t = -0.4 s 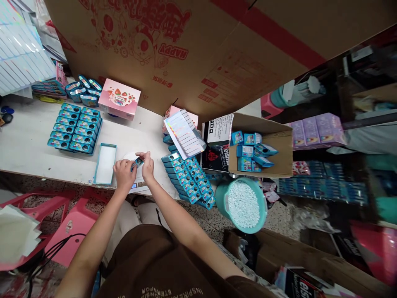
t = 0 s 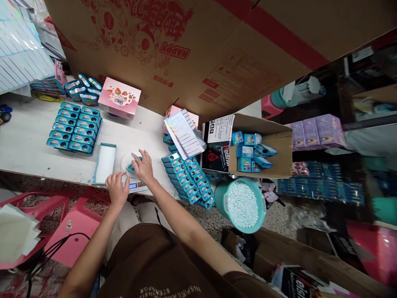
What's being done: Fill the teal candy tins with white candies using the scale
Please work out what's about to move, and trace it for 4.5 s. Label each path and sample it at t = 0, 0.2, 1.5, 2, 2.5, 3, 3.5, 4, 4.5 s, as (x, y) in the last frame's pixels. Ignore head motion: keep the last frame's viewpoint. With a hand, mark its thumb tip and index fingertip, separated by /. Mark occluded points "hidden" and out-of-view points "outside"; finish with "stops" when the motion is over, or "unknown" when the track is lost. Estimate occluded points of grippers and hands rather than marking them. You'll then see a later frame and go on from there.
handful of white candies: hidden hidden hidden (258, 210) (159, 163) (148, 156) (144, 156) (144, 155) hidden
left hand: (128, 178)/(126, 174) (124, 183)/(122, 179) (161, 217)/(152, 212) (139, 195)/(133, 190) (119, 180)/(117, 176) (124, 176)/(123, 172) (124, 175)/(124, 171) (131, 170)/(130, 166) (127, 164)/(126, 158)
right hand: (134, 161)/(132, 154) (144, 165)/(144, 153) unknown

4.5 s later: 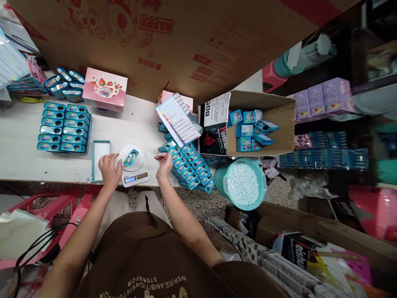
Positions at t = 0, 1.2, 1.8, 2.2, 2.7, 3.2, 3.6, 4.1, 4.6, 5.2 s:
teal candy tin: (131, 157) (134, 155) (133, 156) (133, 156) (134, 156) (130, 154) (155, 166) (135, 168) (94, 149) (96, 166)
handful of white candies: hidden hidden hidden (154, 196) (168, 192) (172, 192) (164, 170) (157, 165) (162, 181) (157, 181)
left hand: (121, 161)/(119, 155) (133, 154)/(132, 152) (148, 202)/(150, 196) (132, 195)/(134, 194) (129, 167)/(127, 163) (133, 160)/(126, 152) (143, 174)/(151, 163) (133, 174)/(130, 164) (92, 154)/(90, 146) (91, 171)/(94, 161)
right hand: (171, 152)/(160, 156) (202, 178)/(189, 179) (149, 188)/(144, 196) (156, 188)/(151, 193) (168, 184)/(165, 187) (174, 184)/(171, 186) (168, 165)/(167, 165) (161, 158)/(162, 159) (164, 173)/(164, 174) (159, 175)/(159, 174)

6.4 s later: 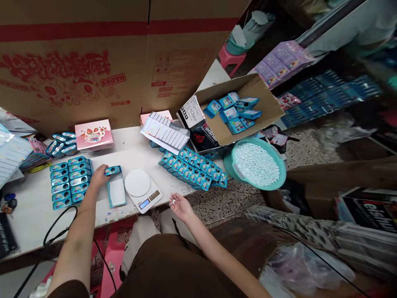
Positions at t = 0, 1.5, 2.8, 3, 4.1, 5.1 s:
teal candy tin: (164, 160) (162, 158) (136, 187) (135, 187) (136, 188) (178, 193)
handful of white candies: (174, 201) (213, 194) (219, 194) (221, 193) (215, 191) (222, 195)
left hand: (110, 175)/(109, 168) (164, 166)/(162, 157) (140, 191)/(134, 185) (141, 193)/(129, 184) (140, 211)/(126, 208) (178, 199)/(178, 189)
right hand: (174, 193)/(173, 193) (212, 187)/(212, 187) (218, 186)/(219, 187) (219, 187)/(220, 187) (214, 184)/(214, 184) (221, 188)/(221, 187)

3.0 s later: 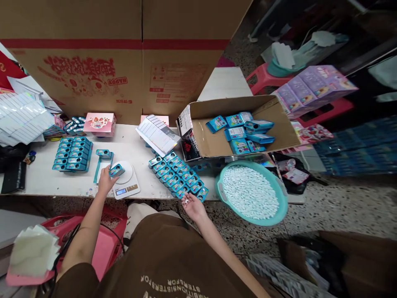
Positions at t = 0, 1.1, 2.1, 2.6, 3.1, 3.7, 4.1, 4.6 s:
teal candy tin: (117, 171) (116, 171) (152, 189) stops
left hand: (118, 176)/(111, 166) (112, 190)/(103, 184) (147, 192)/(150, 184) (139, 202)/(135, 195) (134, 201)/(135, 197) (134, 204)/(134, 199) (134, 204)/(135, 198) (139, 210)/(141, 207)

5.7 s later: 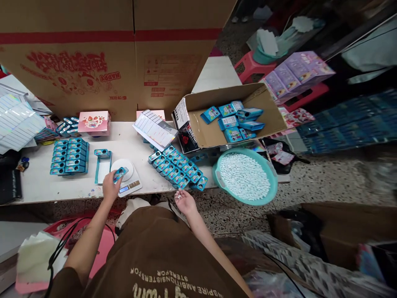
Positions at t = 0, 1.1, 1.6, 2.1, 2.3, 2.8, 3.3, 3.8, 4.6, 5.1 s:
teal candy tin: (120, 174) (120, 167) (120, 167) (121, 164) (138, 162) (252, 160) (272, 159) (267, 158) (253, 161) (131, 163)
handful of white candies: (179, 196) (163, 199) (160, 197) (170, 200) (182, 191) (245, 160) (253, 163) (248, 165) (247, 166) (218, 182)
left hand: (122, 177)/(118, 171) (114, 178)/(105, 167) (111, 182)/(103, 172) (123, 169)/(119, 164) (136, 167)/(135, 159) (237, 159)/(254, 155) (257, 158)/(272, 156) (252, 160)/(268, 157) (244, 165)/(250, 157) (138, 167)/(127, 163)
right hand: (181, 190)/(182, 189) (166, 193)/(166, 193) (163, 192)/(162, 191) (174, 194)/(174, 193) (187, 186)/(187, 185) (250, 158)/(251, 155) (256, 159)/(259, 157) (248, 160)/(252, 159) (247, 160)/(254, 161) (216, 172)/(221, 177)

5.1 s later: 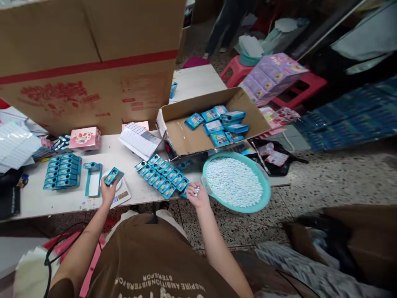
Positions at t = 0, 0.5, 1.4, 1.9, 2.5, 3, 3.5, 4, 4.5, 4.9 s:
teal candy tin: (113, 176) (104, 181) (105, 181) (105, 181) (118, 186) (116, 178) (108, 173) (108, 177) stops
handful of white candies: (197, 191) (162, 208) (147, 201) (147, 204) (132, 185) (129, 180) (131, 179) (139, 189) (143, 195) (141, 194)
left hand: (119, 180)/(110, 176) (107, 185)/(102, 180) (94, 200)/(86, 194) (103, 192)/(96, 183) (109, 188)/(116, 183) (110, 184)/(118, 180) (107, 178)/(106, 170) unknown
right hand: (195, 181)/(198, 186) (163, 197)/(163, 201) (148, 194)/(146, 194) (148, 195)/(146, 196) (134, 178)/(131, 178) (131, 170)/(130, 171) (134, 172)/(133, 172) (143, 181)/(141, 180) (147, 187)/(145, 186) (145, 186)/(142, 186)

